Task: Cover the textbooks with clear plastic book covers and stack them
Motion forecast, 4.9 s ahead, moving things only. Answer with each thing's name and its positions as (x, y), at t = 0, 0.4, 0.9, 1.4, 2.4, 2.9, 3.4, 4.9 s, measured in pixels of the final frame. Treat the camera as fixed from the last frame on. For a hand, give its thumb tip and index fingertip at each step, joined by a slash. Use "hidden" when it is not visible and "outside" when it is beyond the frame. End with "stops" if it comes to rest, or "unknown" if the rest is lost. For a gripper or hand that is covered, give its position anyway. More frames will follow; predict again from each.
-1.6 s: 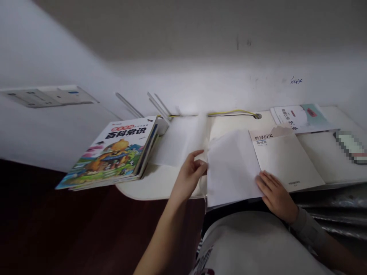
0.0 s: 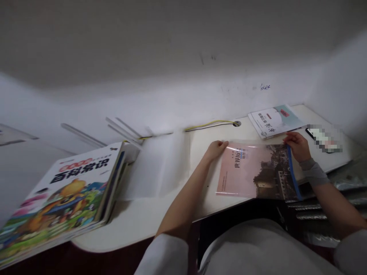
pink history book in clear cover: (256, 170) (257, 173) (247, 173) (245, 174) stops
left hand: (228, 142)/(225, 147) (229, 145)/(230, 146) (213, 151)/(215, 152) (210, 154)/(209, 155) (236, 157)/(233, 150) (213, 162)/(203, 156) (208, 156)/(204, 149) (230, 148)/(226, 154)
right hand: (285, 141)/(287, 134) (279, 147)/(282, 141) (264, 143)/(269, 144) (257, 139)/(258, 140) (238, 153)/(237, 148) (254, 153)/(256, 143) (247, 149)/(245, 144) (257, 141)/(262, 144)

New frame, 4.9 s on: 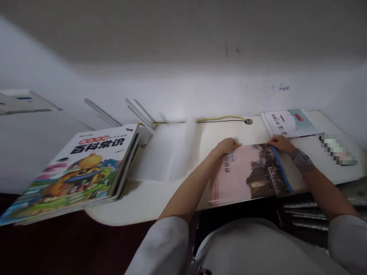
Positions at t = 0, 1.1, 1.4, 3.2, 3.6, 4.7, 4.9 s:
pink history book in clear cover: (249, 173) (248, 173) (249, 174) (294, 123) (290, 124) stops
clear plastic book cover: hidden hidden hidden hidden (174, 151) (172, 148) (216, 150)
left hand: (240, 145)/(235, 150) (221, 146)/(218, 149) (219, 171)/(219, 173) (268, 122)/(264, 116) (177, 143)/(176, 133) (163, 161)/(171, 149) (229, 178)/(239, 169)
right hand: (267, 142)/(271, 146) (256, 157)/(255, 146) (256, 156)/(255, 146) (295, 163)/(293, 159) (294, 165)/(293, 161) (252, 167)/(250, 163) (260, 154)/(255, 152)

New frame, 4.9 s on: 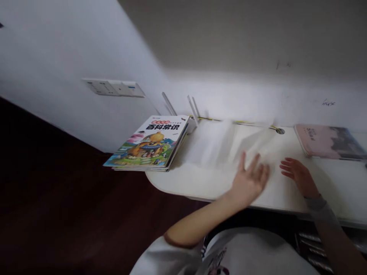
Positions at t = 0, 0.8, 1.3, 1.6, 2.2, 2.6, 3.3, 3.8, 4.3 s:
clear plastic book cover: (252, 149) (263, 163) (269, 167) (271, 168) (256, 167) stops
children's encyclopedia book with cartoon cover: (150, 141) (150, 141) (150, 141) (150, 141) (150, 141) (149, 142) (204, 154) (242, 163) hidden
left hand: (262, 177)/(273, 172) (259, 188)/(254, 170) (273, 196)/(272, 174) (261, 191)/(258, 172) (228, 158)/(224, 143) (175, 146)/(164, 139) unknown
right hand: (291, 164)/(284, 161) (275, 179)/(275, 168) (314, 179)/(311, 171) (325, 185)/(322, 178) (286, 194)/(284, 178) (281, 192)/(276, 180) (286, 191)/(285, 179) (287, 191)/(286, 181) (287, 191)/(287, 181)

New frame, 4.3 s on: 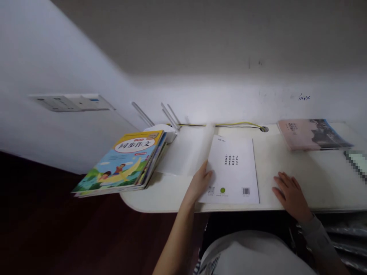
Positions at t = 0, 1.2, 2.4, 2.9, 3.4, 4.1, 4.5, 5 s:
clear plastic book cover: (261, 170) (261, 170) (261, 170) (261, 170) (281, 159) (285, 161) (286, 164) (290, 164)
children's encyclopedia book with cartoon cover: hidden (232, 173) (241, 169) (244, 169) (246, 170) (249, 170) stops
right hand: (275, 189)/(274, 179) (251, 198)/(251, 183) (286, 182)/(288, 175) (291, 186)/(291, 174) (294, 186)/(293, 172) (297, 187)/(294, 172) (292, 187)/(288, 176) (292, 187)/(289, 176)

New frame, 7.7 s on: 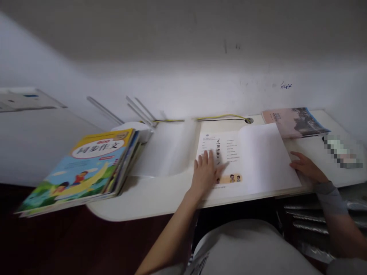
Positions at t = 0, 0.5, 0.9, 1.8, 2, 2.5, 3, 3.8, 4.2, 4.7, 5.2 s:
clear plastic book cover: (290, 159) (289, 161) (289, 161) (204, 154) (204, 154) (203, 152) (211, 162) (211, 162) (211, 162) (205, 160) (220, 157)
children's encyclopedia book with cartoon cover: (244, 160) (243, 161) (246, 161) (253, 163) (252, 163) (252, 163) (255, 158) (259, 159) (256, 160) (255, 161) (270, 159)
left hand: (225, 165)/(215, 151) (200, 158)/(196, 150) (201, 156)/(204, 154) (205, 183)/(210, 166) (206, 181)/(210, 165) (203, 174)/(200, 158) (231, 136)/(228, 128) (202, 151)/(201, 144) (195, 173)/(193, 161) (222, 173)/(221, 165) (236, 181)/(232, 167)
right hand: (290, 163)/(289, 153) (285, 163)/(290, 146) (265, 177)/(265, 163) (276, 174)/(276, 161) (273, 176)/(270, 163) (261, 177)/(259, 165) (265, 158)/(251, 146) (295, 159)/(291, 152) (297, 157)/(296, 148) (231, 174)/(226, 163) (244, 170)/(242, 155)

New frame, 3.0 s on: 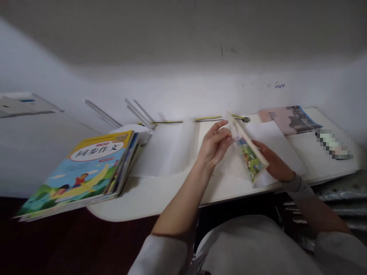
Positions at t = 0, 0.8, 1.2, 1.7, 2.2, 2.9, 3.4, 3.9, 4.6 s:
clear plastic book cover: (221, 172) (221, 172) (221, 172) (207, 155) (221, 152) (217, 155) (216, 155) (213, 154) (209, 157)
children's encyclopedia book with cartoon cover: (252, 151) (257, 155) (254, 157) (253, 156) (267, 154) (260, 154) (263, 155) (263, 158) (259, 158)
left hand: (230, 131)/(226, 124) (202, 148)/(200, 141) (195, 171)/(193, 160) (222, 170)/(221, 162) (236, 177)/(231, 164) (235, 176)/(227, 162) (235, 176)/(226, 163) (236, 176)/(228, 162) (241, 188)/(239, 173)
right hand: (262, 151)/(248, 142) (291, 153)/(287, 147) (293, 152)/(291, 143) (230, 169)/(225, 159) (243, 166)/(240, 152) (230, 159)/(227, 151) (236, 131)/(240, 123) (235, 134)/(237, 127) (241, 126)/(241, 121)

